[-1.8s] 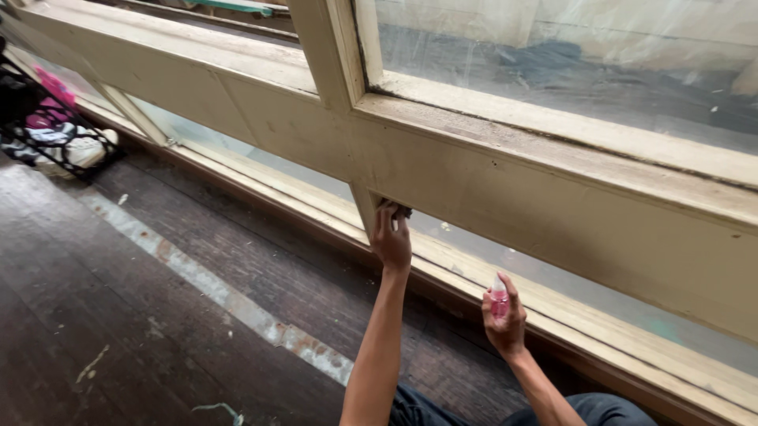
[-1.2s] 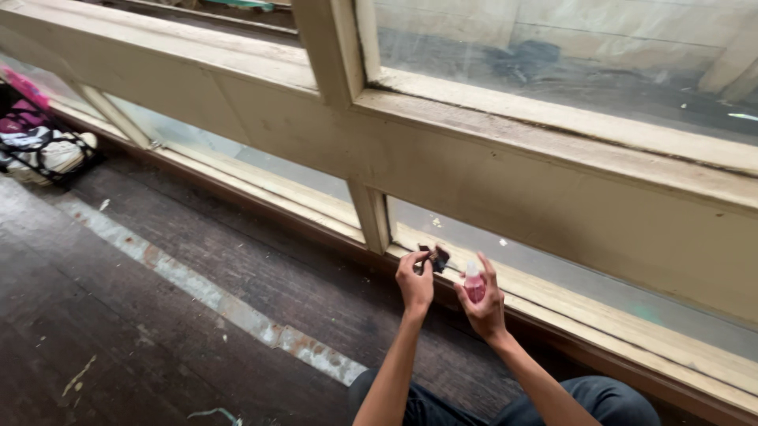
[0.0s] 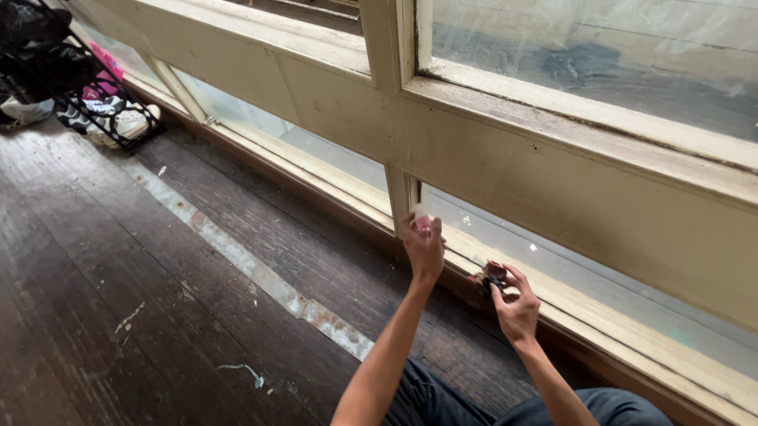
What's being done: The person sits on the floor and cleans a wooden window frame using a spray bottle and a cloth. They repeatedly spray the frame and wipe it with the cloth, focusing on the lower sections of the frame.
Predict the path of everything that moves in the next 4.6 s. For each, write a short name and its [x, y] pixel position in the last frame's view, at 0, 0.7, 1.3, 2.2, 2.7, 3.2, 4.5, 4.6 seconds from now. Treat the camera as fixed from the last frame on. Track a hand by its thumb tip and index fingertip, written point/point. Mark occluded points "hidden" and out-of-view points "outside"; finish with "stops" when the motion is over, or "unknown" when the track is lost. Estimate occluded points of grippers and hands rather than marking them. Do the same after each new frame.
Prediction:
small pink spray bottle: [423, 225] [420, 213] [410, 238] [387, 257] [393, 260] [398, 264] [409, 268] [409, 266]
dark crumpled cloth: [493, 280] [496, 285] [454, 235] [418, 194] [415, 187] [415, 206] [422, 189] [423, 193]
left hand: [436, 218]/[421, 214] [428, 208]/[414, 192] [417, 231]/[405, 214] [395, 250]/[383, 232] [399, 252]/[389, 236] [405, 257]/[395, 240] [416, 262]/[408, 244] [416, 262]/[408, 245]
right hand: [493, 285]/[507, 263] [498, 291]/[513, 271] [460, 243]/[459, 232] [432, 217]/[423, 202] [425, 201]/[418, 186] [431, 225]/[419, 208] [437, 208]/[429, 190] [438, 212]/[429, 194]

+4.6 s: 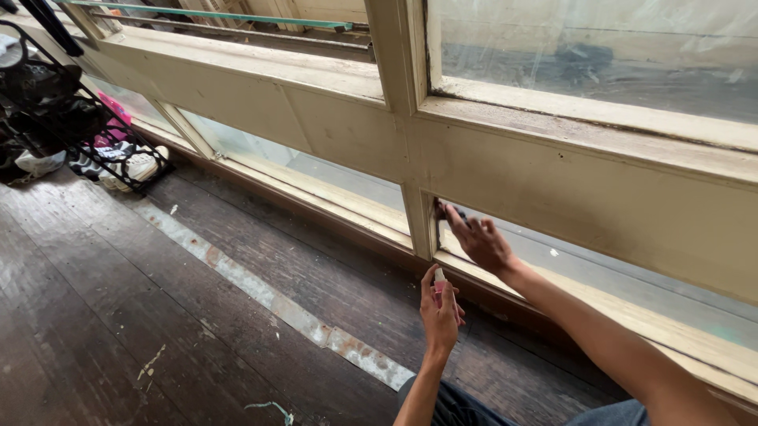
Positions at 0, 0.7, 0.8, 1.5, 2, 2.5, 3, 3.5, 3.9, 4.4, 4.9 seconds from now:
dark crumpled cloth: [447, 211] [474, 268] [489, 274] [453, 248] [469, 252] [487, 249] [443, 231] [525, 256] [485, 236] [445, 214] [499, 229]
right hand: [464, 229]/[453, 212] [485, 296]/[471, 266] [499, 308]/[490, 274] [467, 265]/[460, 250] [485, 266]/[480, 257] [504, 267]/[494, 255] [460, 247]/[450, 234] [533, 274]/[528, 261] [492, 248]/[486, 239] [452, 227]/[451, 224] [510, 236]/[500, 222]

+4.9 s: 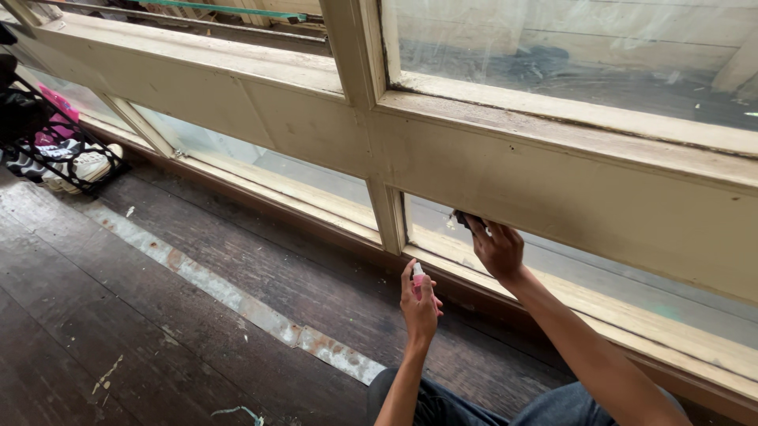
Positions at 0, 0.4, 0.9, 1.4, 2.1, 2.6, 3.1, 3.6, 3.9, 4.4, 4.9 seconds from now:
small pink spray bottle: [418, 280] [413, 282] [407, 278] [396, 280] [405, 277] [417, 280] [411, 282] [400, 282] [409, 282] [402, 283] [400, 281]
dark crumpled cloth: [464, 219] [414, 203] [412, 228] [413, 229] [412, 239] [479, 271] [450, 256] [414, 239] [465, 254] [428, 241] [423, 236]
left hand: [425, 276]/[413, 260] [421, 276]/[408, 262] [412, 273]/[401, 258] [402, 275]/[389, 259] [411, 273]/[399, 257] [424, 276]/[412, 258] [416, 278]/[405, 261] [406, 278]/[393, 262] [416, 278]/[405, 261] [409, 277]/[396, 261] [406, 276]/[393, 260]
right hand: [475, 225]/[464, 212] [419, 205]/[411, 191] [419, 241]/[413, 230] [420, 235]/[418, 224] [424, 255]/[418, 244] [495, 284]/[487, 274] [461, 266]/[458, 260] [423, 251]/[421, 246] [477, 262]/[473, 257] [436, 248]/[437, 247] [430, 243]/[432, 239]

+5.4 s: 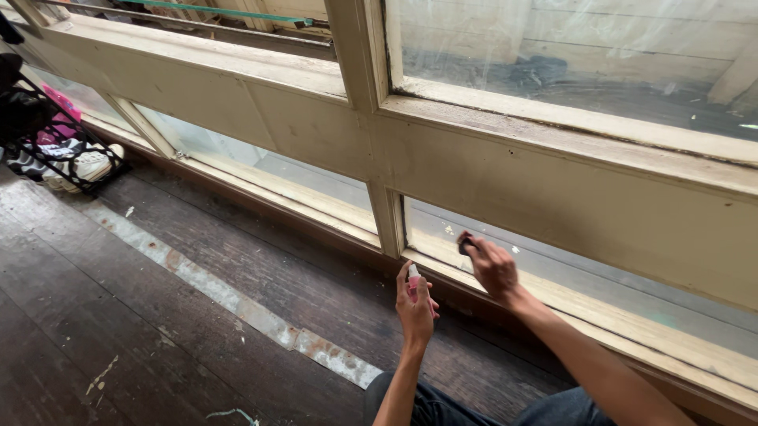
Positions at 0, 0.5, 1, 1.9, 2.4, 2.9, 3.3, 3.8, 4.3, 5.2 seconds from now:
small pink spray bottle: [415, 282] [405, 280] [415, 274] [395, 276] [398, 275] [396, 273] [390, 276] [394, 279] [412, 277] [402, 277]
dark crumpled cloth: [467, 244] [413, 222] [486, 239] [444, 216] [432, 210] [410, 208] [417, 240] [432, 255] [470, 270] [473, 263]
left hand: [422, 277]/[409, 261] [413, 275]/[400, 261] [423, 267]/[408, 250] [403, 270]/[386, 255] [407, 270]/[391, 254] [404, 268]/[389, 254] [397, 270]/[382, 254] [404, 274]/[389, 259] [419, 277]/[405, 261] [413, 273]/[390, 254]
right hand: [473, 250]/[469, 246] [421, 231]/[420, 230] [489, 253]/[488, 241] [455, 223]/[446, 211] [439, 219]/[434, 199] [416, 222]/[408, 202] [426, 251]/[419, 243] [439, 263]/[440, 261] [479, 279]/[474, 271] [480, 266]/[482, 265]

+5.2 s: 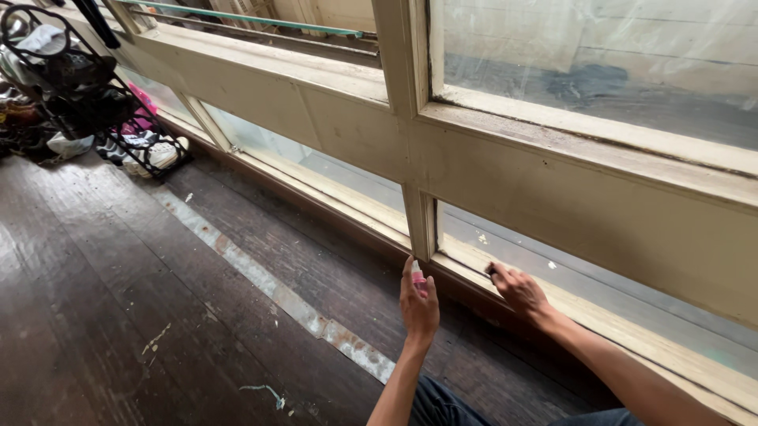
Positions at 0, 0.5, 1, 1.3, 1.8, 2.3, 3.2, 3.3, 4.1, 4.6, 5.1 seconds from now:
small pink spray bottle: [418, 278] [429, 252] [435, 240] [429, 231] [490, 292] [499, 311] [499, 308] [498, 308] [498, 302] [519, 296] [512, 299]
dark crumpled cloth: [493, 272] [488, 311] [483, 305] [484, 304] [483, 302] [483, 300] [436, 208] [436, 209] [449, 259] [470, 264] [434, 211]
left hand: [429, 275]/[408, 254] [438, 254]/[423, 235] [443, 235]/[426, 215] [438, 222]/[420, 205] [495, 287]/[485, 262] [489, 300]/[483, 276] [437, 203]/[431, 199] [436, 206]/[432, 204] [451, 258]/[443, 255] [471, 263]/[465, 263] [435, 203]/[428, 201]
right hand: [499, 276]/[502, 275] [486, 324]/[489, 313] [481, 315]/[482, 306] [481, 314]/[483, 303] [497, 297]/[483, 297] [506, 289]/[487, 292] [497, 291]/[479, 288] [496, 291]/[479, 288] [496, 288]/[481, 284] [512, 287]/[503, 277] [504, 291]/[496, 283]

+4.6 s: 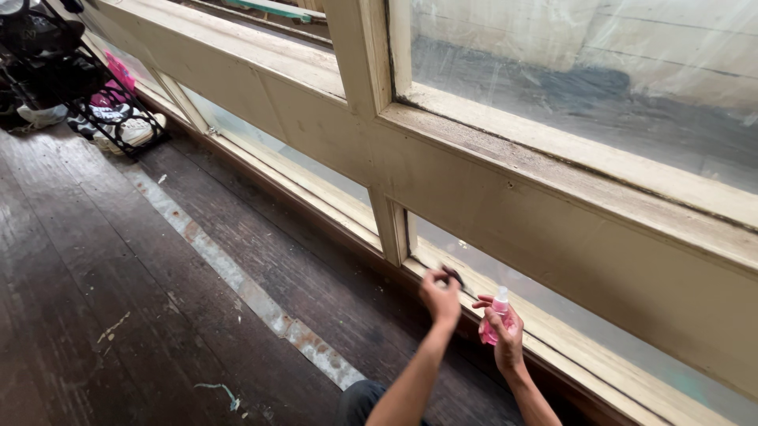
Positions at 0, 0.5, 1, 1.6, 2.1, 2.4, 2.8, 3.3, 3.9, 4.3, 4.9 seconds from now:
dark crumpled cloth: [450, 277] [414, 219] [417, 234] [421, 263] [472, 292] [429, 256] [445, 253] [417, 228] [480, 262] [421, 222] [468, 252]
left hand: [452, 276]/[446, 275] [416, 211]/[408, 208] [417, 230]/[413, 232] [422, 262]/[418, 262] [473, 292]/[465, 291] [429, 256]/[426, 256] [445, 256]/[438, 252] [421, 231]/[415, 227] [483, 266]/[474, 257] [425, 220]/[413, 210] [478, 245]/[471, 230]

